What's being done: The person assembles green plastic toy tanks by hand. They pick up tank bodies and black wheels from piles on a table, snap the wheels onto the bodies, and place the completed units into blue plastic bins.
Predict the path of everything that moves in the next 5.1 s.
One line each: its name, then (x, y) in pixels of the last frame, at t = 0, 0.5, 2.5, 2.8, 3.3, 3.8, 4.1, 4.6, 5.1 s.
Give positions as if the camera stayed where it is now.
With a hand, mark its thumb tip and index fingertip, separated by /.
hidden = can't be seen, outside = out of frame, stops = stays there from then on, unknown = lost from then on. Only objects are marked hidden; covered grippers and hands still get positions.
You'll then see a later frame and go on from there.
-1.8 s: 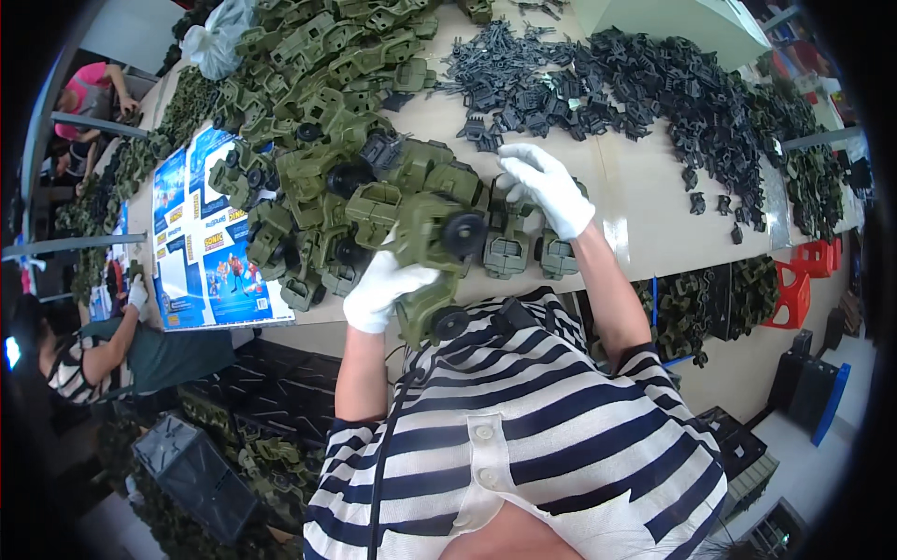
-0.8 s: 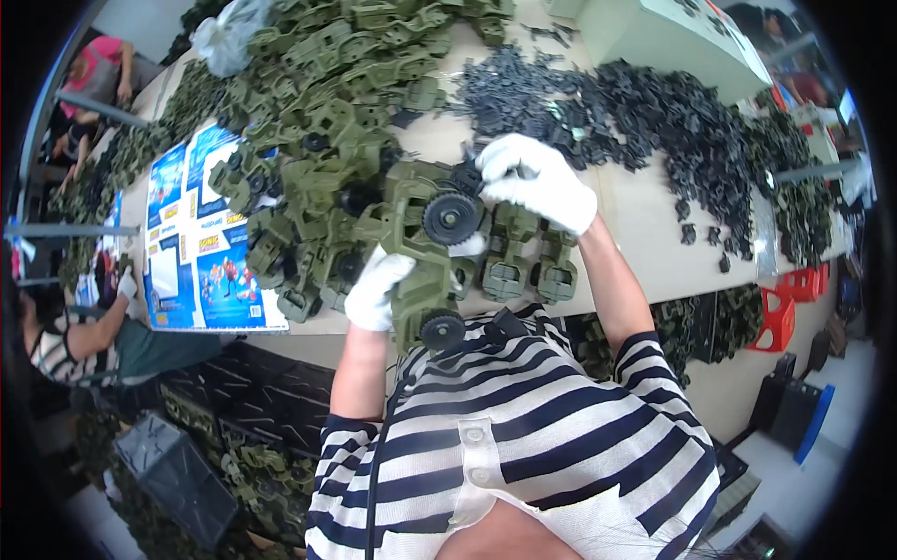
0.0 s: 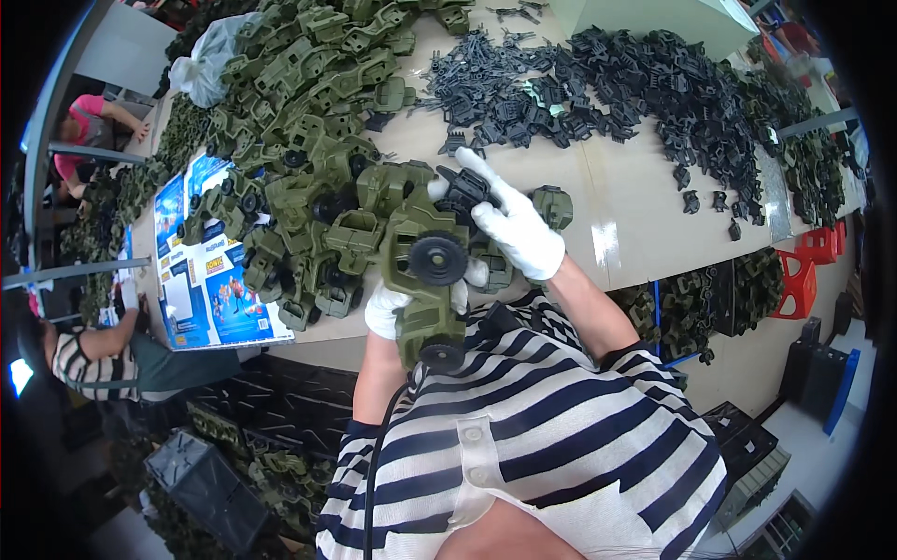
green toy jeep: (425, 277) (475, 274) (520, 200) stops
black plastic grille piece: (462, 190) (487, 180) hidden hidden hidden hidden hidden hidden hidden
green toy jeep: hidden hidden (191, 246) (191, 246) (205, 263) (261, 264) (498, 280) (500, 254) (499, 239)
left hand: (403, 295)/(452, 239) (493, 264)/(479, 219) (306, 235)/(295, 217) (190, 262)/(187, 274) (204, 275)/(210, 277) (271, 299)/(254, 264) (478, 263)/(505, 246) (484, 255)/(469, 208) (519, 242)/(468, 200)
right hand: (469, 214)/(456, 157) (507, 200)/(481, 170) (542, 164)/(544, 153) (563, 151)/(569, 143) (483, 143)/(485, 131) (477, 124)/(476, 106) (590, 170)/(586, 148) (598, 171)/(598, 159) (573, 154)/(585, 153)

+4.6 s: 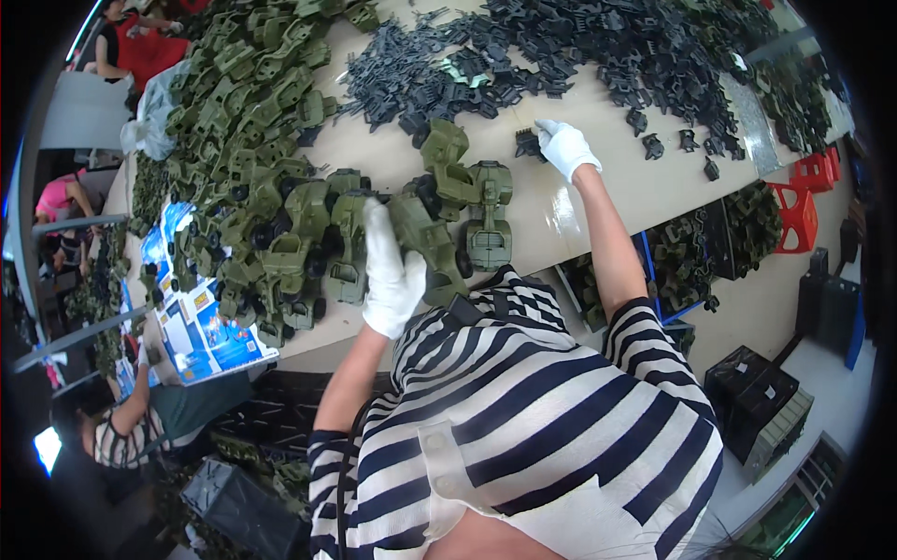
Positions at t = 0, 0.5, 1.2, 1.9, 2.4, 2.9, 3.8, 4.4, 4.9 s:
green toy jeep: (426, 246) (429, 230) (429, 252) (426, 266) (432, 265) (424, 274) (430, 233) (403, 226) hidden
black plastic grille piece: (528, 143) (516, 128) (432, 174) (418, 181) (418, 192) hidden hidden hidden hidden
black plastic grille piece: hidden hidden (533, 147) (533, 147) (533, 147) (533, 147) (534, 139) (534, 135) (598, 135)
left hand: (415, 250)/(381, 210) (449, 229)/(392, 198) (442, 255)/(407, 179) (435, 256)/(408, 194) (448, 255)/(403, 203) (408, 231)/(397, 205) (430, 209)/(407, 184) (393, 214)/(384, 196) (208, 296)/(207, 296)
right hand: (538, 134)/(537, 121) (505, 122)/(521, 118) (425, 144)/(408, 155) (444, 185)/(417, 174) (444, 190)/(418, 182) (423, 228)/(413, 198) (503, 103)/(512, 91) (532, 142)/(538, 136) (592, 123)/(591, 118)

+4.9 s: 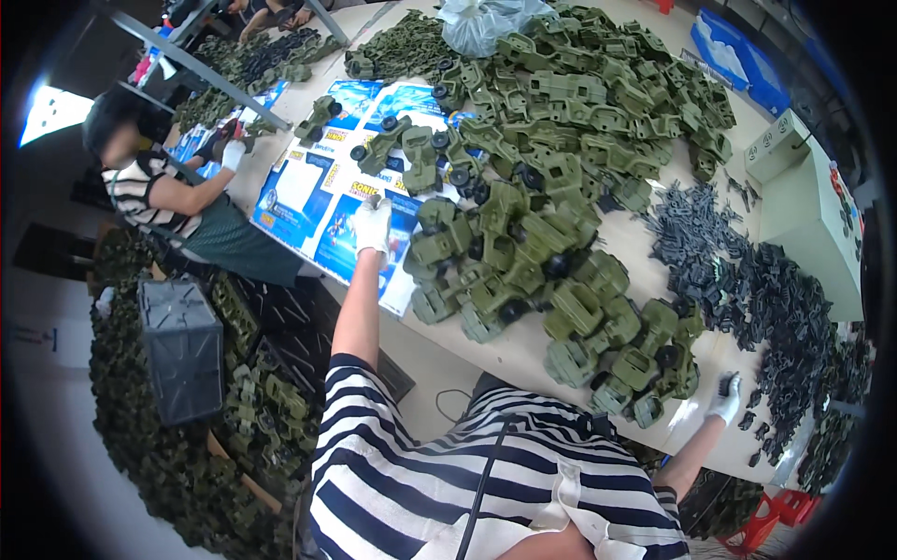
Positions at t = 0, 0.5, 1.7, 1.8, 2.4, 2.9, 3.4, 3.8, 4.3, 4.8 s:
green toy jeep: (381, 146) (399, 132) (680, 390) (659, 397) (634, 391) (634, 423) (649, 441) (659, 469) (649, 460) (643, 443)
black plastic grille piece: (726, 385) (577, 430) hidden hidden hidden hidden (707, 451) (702, 445) (691, 418) (682, 399)
left hand: (388, 198)/(381, 194) (397, 158)/(384, 135) (635, 385)/(661, 356) (640, 345)/(657, 344) (634, 397)/(671, 319) (646, 407)/(658, 381) (665, 437)/(686, 402) (670, 474)/(692, 416) (672, 449)/(680, 405) (658, 436)/(662, 370)
right hand: (733, 377)/(734, 372) (569, 433)/(576, 409) (695, 408)/(694, 367) (690, 408)/(687, 381) (667, 384)/(668, 373) (678, 410)/(690, 367) (690, 447)/(701, 418) (701, 466)/(702, 429) (696, 439)/(687, 403) (667, 416)/(679, 386)

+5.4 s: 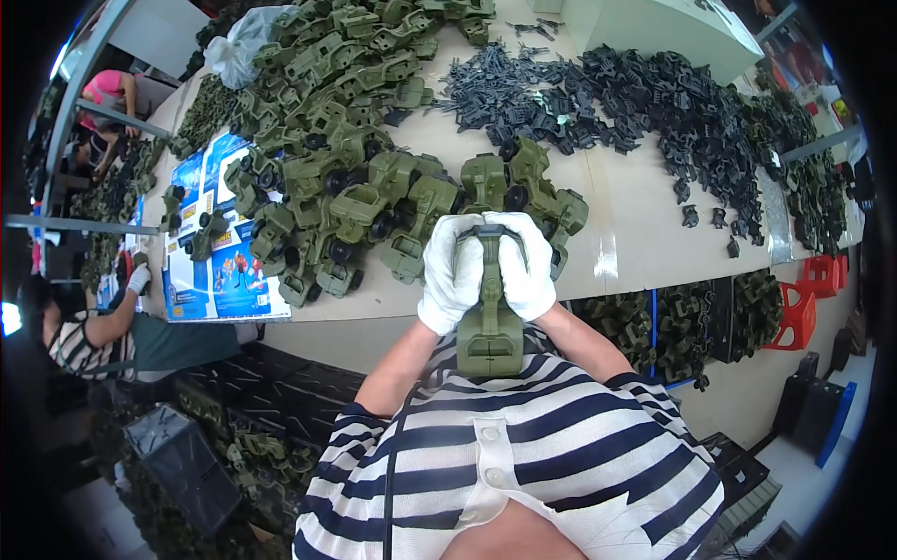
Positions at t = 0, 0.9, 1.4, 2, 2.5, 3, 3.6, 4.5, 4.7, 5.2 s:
green toy jeep: (207, 234) (207, 234) (207, 234) (218, 231) (258, 279) (312, 289) (297, 288) (283, 288) (292, 286) (283, 302)
black plastic grille piece: (397, 116) (397, 116) (362, 175) (309, 291) (303, 213) (314, 213) (296, 212) (286, 218) (287, 223) (267, 251)
left hand: (484, 247)/(476, 218) (382, 286)/(378, 275) (217, 255)/(215, 263) (206, 234)/(214, 227) (241, 277)/(248, 241) (310, 285)/(298, 243) (294, 280)/(279, 241) (279, 280)/(270, 243) (290, 283)/(276, 249) (269, 286)/(268, 241)
right hand: (500, 241)/(494, 217) (418, 123)/(407, 109) (426, 119)/(429, 115) (317, 282)/(326, 272) (307, 232)/(313, 214) (328, 211)/(323, 205) (308, 201)/(304, 203) (298, 208)/(296, 209) (297, 215)/(295, 212) (275, 253)/(276, 238)

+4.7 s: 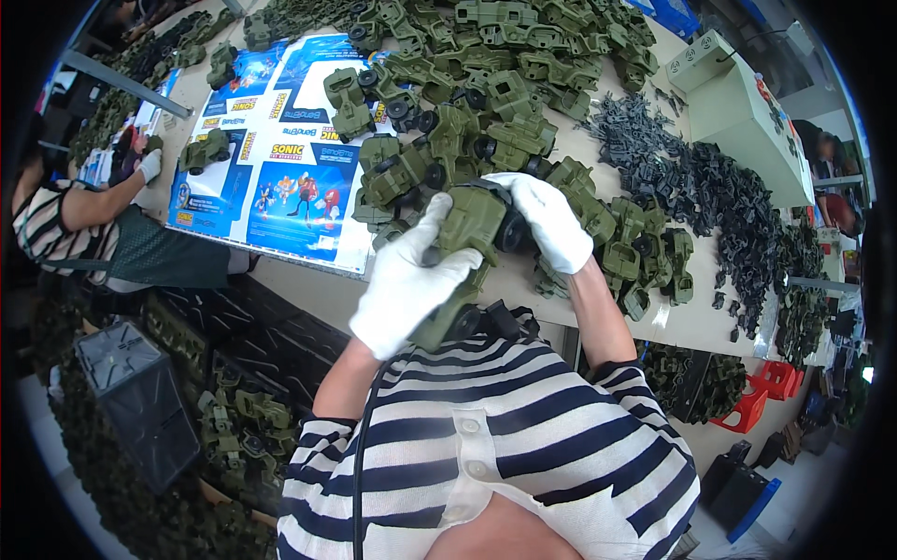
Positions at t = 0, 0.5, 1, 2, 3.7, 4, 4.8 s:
green toy jeep: (462, 259) (455, 277) (452, 274) (588, 296) (685, 409) (672, 409) hidden
black plastic grille piece: (484, 186) (451, 208) (452, 208) hidden hidden hidden hidden
green toy jeep: (677, 263) (677, 263) (677, 263) hidden hidden hidden (630, 275)
left hand: (470, 257)/(441, 206) (457, 255)/(437, 192) (442, 229)/(431, 188) (592, 317)/(600, 283) (675, 402)/(669, 386) (640, 393)/(631, 381) (632, 241)/(608, 214)
right hand: (508, 185)/(490, 176) (473, 217)/(459, 195) (459, 223)/(469, 194) (660, 268)/(664, 263) (685, 407)/(676, 403) (683, 403)/(675, 410) (630, 278)/(623, 285)

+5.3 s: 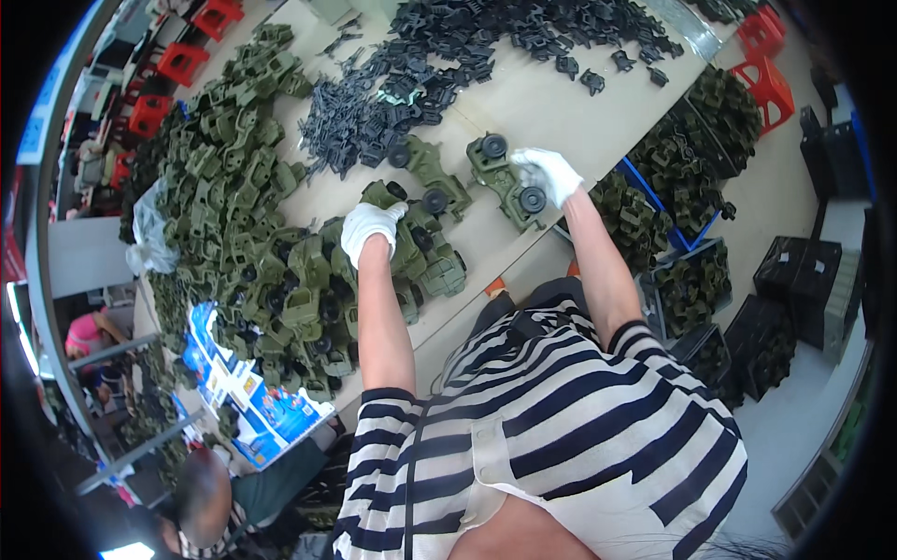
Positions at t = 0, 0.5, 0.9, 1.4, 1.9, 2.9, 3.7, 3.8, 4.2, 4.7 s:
green toy jeep: (428, 175) (428, 175) (423, 162) (604, 192) (702, 201) hidden hidden hidden hidden hidden
green toy jeep: (505, 182) (493, 175) (434, 150) (591, 179) (692, 223) hidden hidden hidden hidden hidden
bunch of green toy jeeps: hidden hidden hidden hidden hidden (415, 266) (435, 280) (431, 281) (560, 259) (698, 197)
left hand: (401, 210)/(377, 221) (401, 211)/(387, 215) (382, 165)/(398, 171) (541, 174)/(539, 170) (679, 198)/(675, 191) (522, 297)/(512, 280) (375, 288)/(385, 283) (382, 295)/(389, 287) (524, 268)/(520, 256) (700, 191)/(694, 192)
right hand: (515, 156)/(509, 161) (496, 168)/(497, 167) (460, 183)/(437, 138) (614, 192)/(587, 172) (687, 218)/(678, 211) (574, 244)/(562, 251) (464, 268)/(477, 254) (456, 271)/(471, 253) (585, 261)/(586, 245) (703, 211)/(697, 214)

